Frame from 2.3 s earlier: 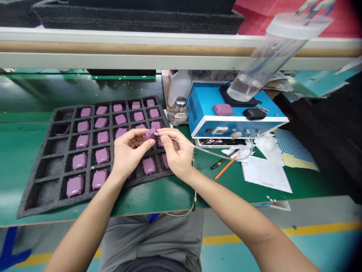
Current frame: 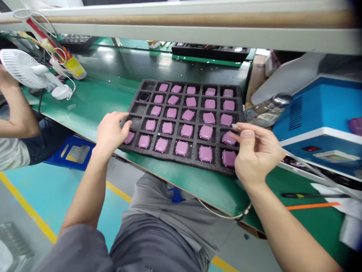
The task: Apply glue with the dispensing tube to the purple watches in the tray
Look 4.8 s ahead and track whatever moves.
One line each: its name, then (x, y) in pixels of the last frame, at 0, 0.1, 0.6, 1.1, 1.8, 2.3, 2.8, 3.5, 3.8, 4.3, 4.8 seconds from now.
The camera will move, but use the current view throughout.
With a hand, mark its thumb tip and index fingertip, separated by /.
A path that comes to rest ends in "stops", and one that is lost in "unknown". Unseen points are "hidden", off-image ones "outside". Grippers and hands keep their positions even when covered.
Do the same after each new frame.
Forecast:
clear glue dispensing tube: (291, 157) (296, 158) (309, 160) (312, 154) (306, 152) (305, 151) (310, 151) (323, 150) stops
purple watch case: (144, 97) (145, 96) (179, 92) (226, 120) (227, 120) (227, 121) (227, 119) stops
left hand: (133, 120)/(133, 115) (142, 103)/(142, 98) (181, 94)/(184, 86) (236, 125)/(231, 115) (234, 127)/(233, 116) (233, 127)/(232, 114) (237, 126)/(233, 113) (240, 124)/(232, 109) stops
right hand: (248, 130)/(241, 127) (249, 130)/(241, 126) (252, 126)/(243, 123) (252, 125)/(243, 121) (249, 126)/(243, 122) (250, 126)/(242, 122) (250, 123)/(242, 120) (253, 121)/(244, 118) stops

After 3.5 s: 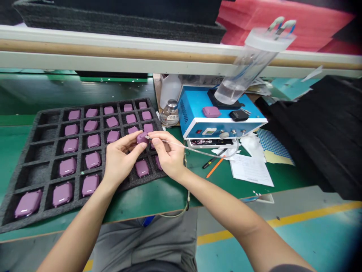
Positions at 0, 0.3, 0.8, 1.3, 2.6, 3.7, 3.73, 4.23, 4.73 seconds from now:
clear glue dispensing tube: (191, 150) (191, 150) (192, 150) (191, 150) (192, 149) (204, 183) stops
purple watch case: (143, 139) (143, 139) (143, 139) (143, 139) (143, 139) (47, 171) (48, 171) (37, 165) (8, 170)
left hand: (149, 144)/(143, 132) (149, 144)/(143, 132) (149, 144)/(143, 131) (149, 145)/(143, 132) (149, 144)/(142, 132) (32, 184)/(24, 173) (32, 185)/(25, 172) (21, 180)/(21, 165) (2, 184)/outside
right hand: (155, 140)/(149, 139) (154, 140)/(149, 139) (155, 140)/(150, 139) (155, 140)/(149, 139) (154, 139)/(149, 139) (163, 173)/(161, 170) (166, 180)/(163, 177) (182, 267)/(175, 240) (267, 122)/(243, 138)

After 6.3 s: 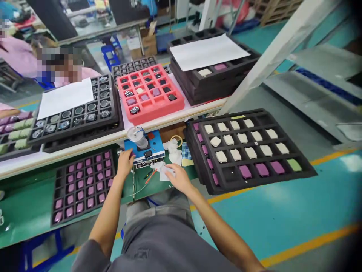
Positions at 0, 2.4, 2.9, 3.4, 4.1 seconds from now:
purple watch case: (245, 171) (262, 180) (132, 196) (72, 203) (72, 201)
purple watch case: (262, 169) hidden hidden (66, 192) (64, 198)
purple watch case: (278, 167) hidden hidden hidden (62, 185)
left hand: (135, 155)/(135, 149) (252, 184)/(253, 177) (55, 211)/(57, 204) (66, 209)/(64, 202) (64, 206)/(66, 204)

